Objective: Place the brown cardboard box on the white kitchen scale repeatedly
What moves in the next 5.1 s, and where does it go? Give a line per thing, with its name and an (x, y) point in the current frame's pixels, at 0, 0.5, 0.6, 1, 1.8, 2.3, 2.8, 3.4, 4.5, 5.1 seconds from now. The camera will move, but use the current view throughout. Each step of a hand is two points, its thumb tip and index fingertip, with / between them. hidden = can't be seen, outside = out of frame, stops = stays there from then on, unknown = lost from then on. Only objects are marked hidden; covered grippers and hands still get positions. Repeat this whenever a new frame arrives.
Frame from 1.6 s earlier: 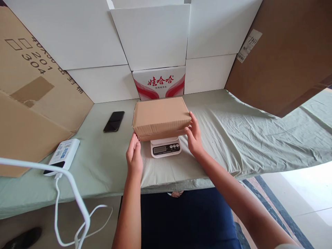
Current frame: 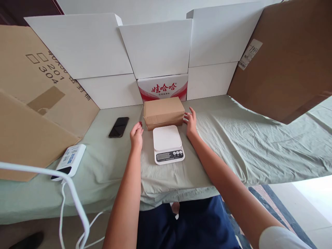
small brown cardboard box: (164, 113) (164, 113) (164, 113) (164, 113) (164, 113) (164, 112) (163, 112) (162, 112) (166, 126) (166, 126)
left hand: (141, 126)/(141, 121) (141, 125)/(142, 123) (141, 125)/(141, 123) (136, 126)/(137, 125) (139, 130)/(141, 128) (143, 120)/(144, 119) (149, 126)/(148, 119) (144, 129)/(142, 124) (146, 144)/(142, 138) (142, 144)/(135, 136)
right hand: (188, 114)/(189, 107) (187, 114)/(187, 109) (187, 114)/(186, 109) (187, 114)/(185, 110) (186, 114)/(183, 112) (184, 114)/(182, 112) (179, 116)/(179, 110) (180, 122)/(184, 107) (186, 134)/(190, 120) (195, 129)/(198, 116)

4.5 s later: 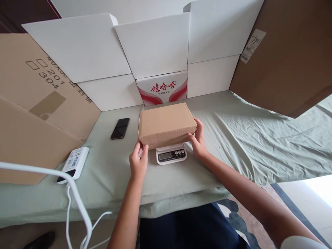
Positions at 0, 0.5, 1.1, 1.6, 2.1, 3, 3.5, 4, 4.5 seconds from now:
small brown cardboard box: (167, 125) (167, 126) (161, 105) (163, 112) (164, 112) (164, 113) (164, 112) (166, 112) (167, 123)
left hand: (147, 145)/(144, 138) (143, 145)/(136, 136) (140, 125)/(139, 119) (145, 122)/(148, 120) (144, 123)/(148, 119) (143, 122)/(148, 119) (144, 123)/(147, 119) (143, 134)/(144, 123) (141, 146)/(142, 134)
right hand: (188, 133)/(192, 119) (197, 127)/(199, 114) (187, 116)/(189, 99) (179, 114)/(182, 103) (180, 114)/(182, 104) (180, 115)/(183, 105) (179, 114)/(185, 103) (185, 126)/(193, 109) (189, 131)/(193, 114)

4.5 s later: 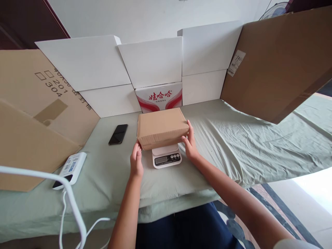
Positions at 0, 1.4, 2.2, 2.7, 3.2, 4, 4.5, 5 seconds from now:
small brown cardboard box: (162, 128) (162, 129) (161, 128) (161, 129) (161, 128) (161, 128) (159, 117) (160, 117)
left hand: (138, 150)/(139, 139) (138, 148)/(140, 138) (137, 148)/(140, 138) (137, 148)/(139, 138) (137, 147)/(140, 138) (137, 147)/(139, 138) (135, 135)/(137, 125) (140, 125)/(145, 124)
right hand: (182, 135)/(186, 120) (183, 133)/(184, 120) (182, 133)/(184, 120) (182, 133)/(183, 120) (184, 131)/(183, 121) (184, 131)/(182, 121) (178, 124)/(182, 108) (173, 120)/(178, 109)

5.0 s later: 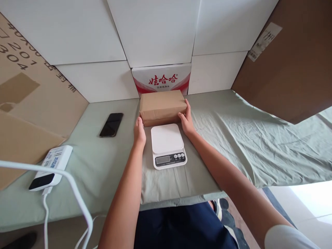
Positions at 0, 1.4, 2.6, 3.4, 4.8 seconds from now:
small brown cardboard box: (163, 107) (166, 102) (167, 124) stops
left hand: (138, 116)/(144, 114) (135, 122)/(141, 113) (128, 150)/(137, 136) (127, 151)/(136, 137) (124, 150)/(130, 134)
right hand: (179, 113)/(185, 99) (185, 118)/(194, 100) (191, 136)/(196, 115) (192, 137)/(196, 117) (202, 127)/(197, 117)

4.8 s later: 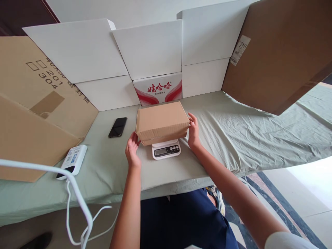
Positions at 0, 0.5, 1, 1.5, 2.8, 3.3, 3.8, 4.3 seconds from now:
small brown cardboard box: (162, 122) (162, 122) (162, 123) (162, 123) (159, 111) stops
left hand: (128, 142)/(133, 132) (129, 142)/(135, 132) (131, 143)/(138, 134) (131, 143)/(138, 134) (134, 119)/(143, 117) (133, 119)/(143, 117) (144, 121)/(143, 118) (145, 120)/(142, 116)
right hand: (191, 122)/(187, 115) (190, 122)/(186, 115) (190, 121)/(185, 114) (190, 121)/(185, 113) (171, 114)/(177, 103) stops

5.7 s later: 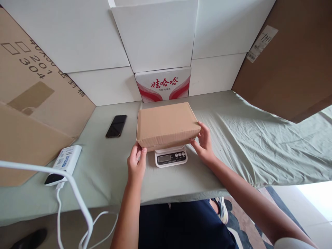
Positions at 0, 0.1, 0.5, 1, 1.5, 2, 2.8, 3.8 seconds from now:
small brown cardboard box: (168, 126) (168, 126) (167, 126) (167, 126) (167, 126) (167, 118) (163, 111) (163, 111)
left hand: (145, 148)/(141, 140) (145, 148)/(142, 140) (115, 151)/(119, 140) (110, 153)/(121, 139) (111, 152)/(122, 139) (136, 136)/(142, 130) (112, 123)/(118, 116) (114, 124)/(126, 115)
right hand: (191, 140)/(196, 123) (191, 140)/(197, 123) (208, 128)/(212, 117) (211, 127)/(211, 120) (212, 126)/(211, 119) (194, 123)/(196, 108) (186, 112)/(190, 102) (186, 112)/(186, 105)

